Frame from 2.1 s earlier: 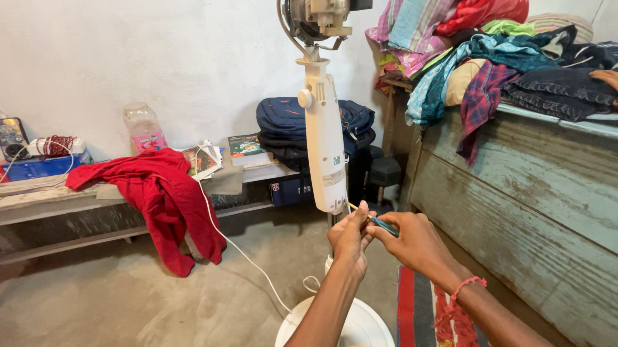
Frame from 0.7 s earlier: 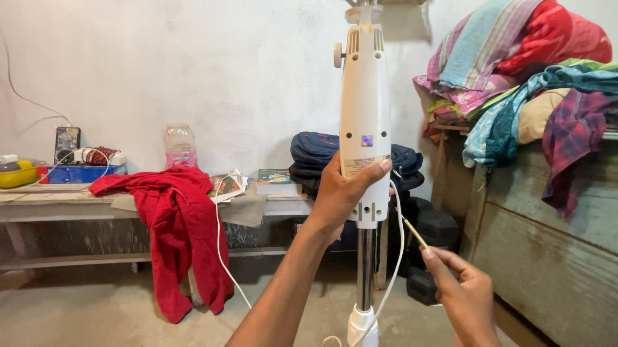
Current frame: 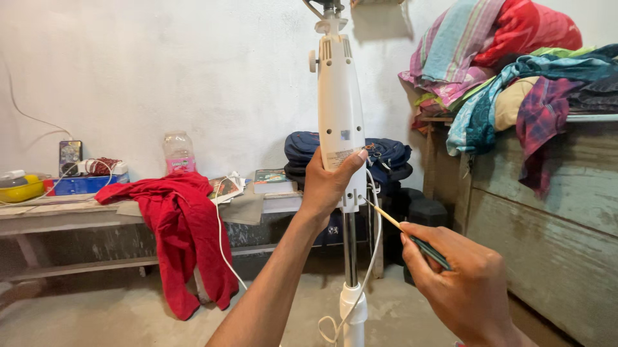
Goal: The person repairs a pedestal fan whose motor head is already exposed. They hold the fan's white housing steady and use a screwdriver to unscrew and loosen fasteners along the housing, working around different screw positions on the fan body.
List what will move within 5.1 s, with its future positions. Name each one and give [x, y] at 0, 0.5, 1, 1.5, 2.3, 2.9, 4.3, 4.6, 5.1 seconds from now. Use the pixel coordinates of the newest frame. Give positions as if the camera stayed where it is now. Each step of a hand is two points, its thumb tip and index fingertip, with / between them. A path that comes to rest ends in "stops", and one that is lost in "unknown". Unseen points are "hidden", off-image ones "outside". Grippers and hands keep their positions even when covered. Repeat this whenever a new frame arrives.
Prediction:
blue-handled screwdriver: [408, 234] [388, 230] [374, 216] [366, 200] [391, 206] [392, 202] [400, 205] [404, 206] hidden
left hand: [364, 154]/[354, 149] [361, 155]/[352, 149] [362, 155]/[351, 151] [363, 154]/[353, 150] [377, 207]/[374, 196] [375, 206]/[379, 195] [388, 211]/[393, 201] [389, 210]/[394, 197] [383, 212]/[395, 198]
right hand: [406, 242]/[407, 223] [384, 238]/[386, 222] [378, 230]/[377, 217] [372, 215]/[375, 207] [395, 216]/[395, 203] [387, 213]/[399, 195] [393, 221]/[408, 205] [403, 209]/[424, 219] [397, 198]/[424, 220]

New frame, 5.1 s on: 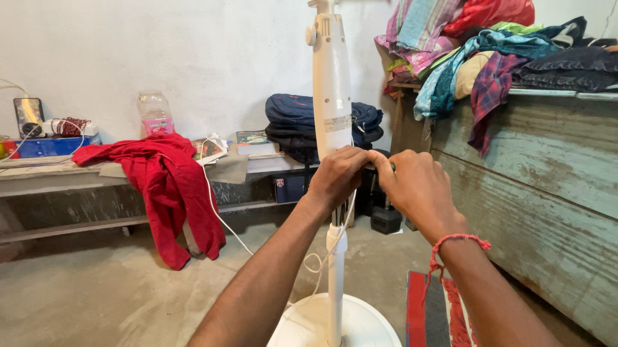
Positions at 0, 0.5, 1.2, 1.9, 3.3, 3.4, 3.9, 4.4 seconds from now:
blue-handled screwdriver: hidden hidden [374, 161] [368, 171] [346, 172] [346, 170] [360, 165] [378, 199]
white pedestal fan: [334, 129] [334, 129] [333, 129] [332, 128] [333, 128] [333, 127] [332, 131] [332, 147]
left hand: [361, 169]/[371, 157] [361, 170]/[372, 164] [326, 150]/[312, 135] [333, 156]/[329, 136] [330, 163]/[323, 147] [330, 161]/[324, 147] [338, 165]/[322, 153] [345, 181]/[322, 170]
right hand: [373, 157]/[393, 175] [381, 165]/[393, 175] [377, 156]/[388, 172] [372, 176]/[379, 169] [337, 178]/[353, 180] [338, 172]/[353, 175] [361, 173]/[369, 164] [380, 199]/[387, 205]

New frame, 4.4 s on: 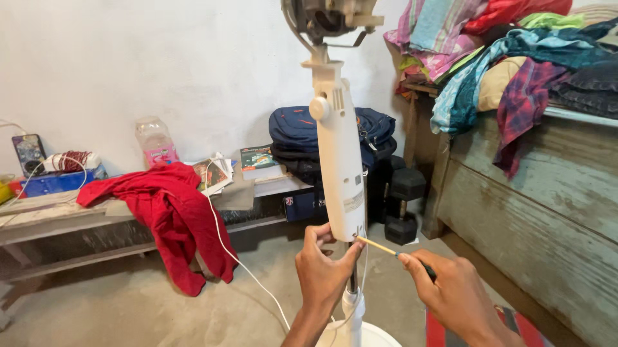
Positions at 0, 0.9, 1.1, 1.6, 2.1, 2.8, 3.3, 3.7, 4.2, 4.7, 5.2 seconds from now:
blue-handled screwdriver: [398, 255] [404, 265] [406, 262] [408, 261] [403, 253] [407, 251] [408, 254] [404, 255] [404, 258] [565, 336] outside
white pedestal fan: [344, 198] [353, 212] [351, 208] [348, 206] [345, 205] [345, 204] [345, 202] [344, 202] [343, 201] [346, 191] hidden
left hand: [361, 238]/[334, 223] [392, 264]/[393, 258] [390, 257]/[392, 253] [400, 262]/[396, 254] [399, 263]/[395, 246] [403, 259]/[404, 239] [382, 262]/[393, 251] [383, 257]/[396, 245] [376, 262]/[394, 245] [477, 258]/[492, 236] outside
right hand: [401, 259]/[408, 261] [418, 274]/[427, 265] [418, 274]/[417, 259] [416, 257]/[413, 252] [414, 248]/[414, 256] [414, 252]/[415, 251] [410, 263]/[412, 248] [406, 262]/[415, 265] [405, 265]/[408, 263] [617, 325]/[590, 321] outside

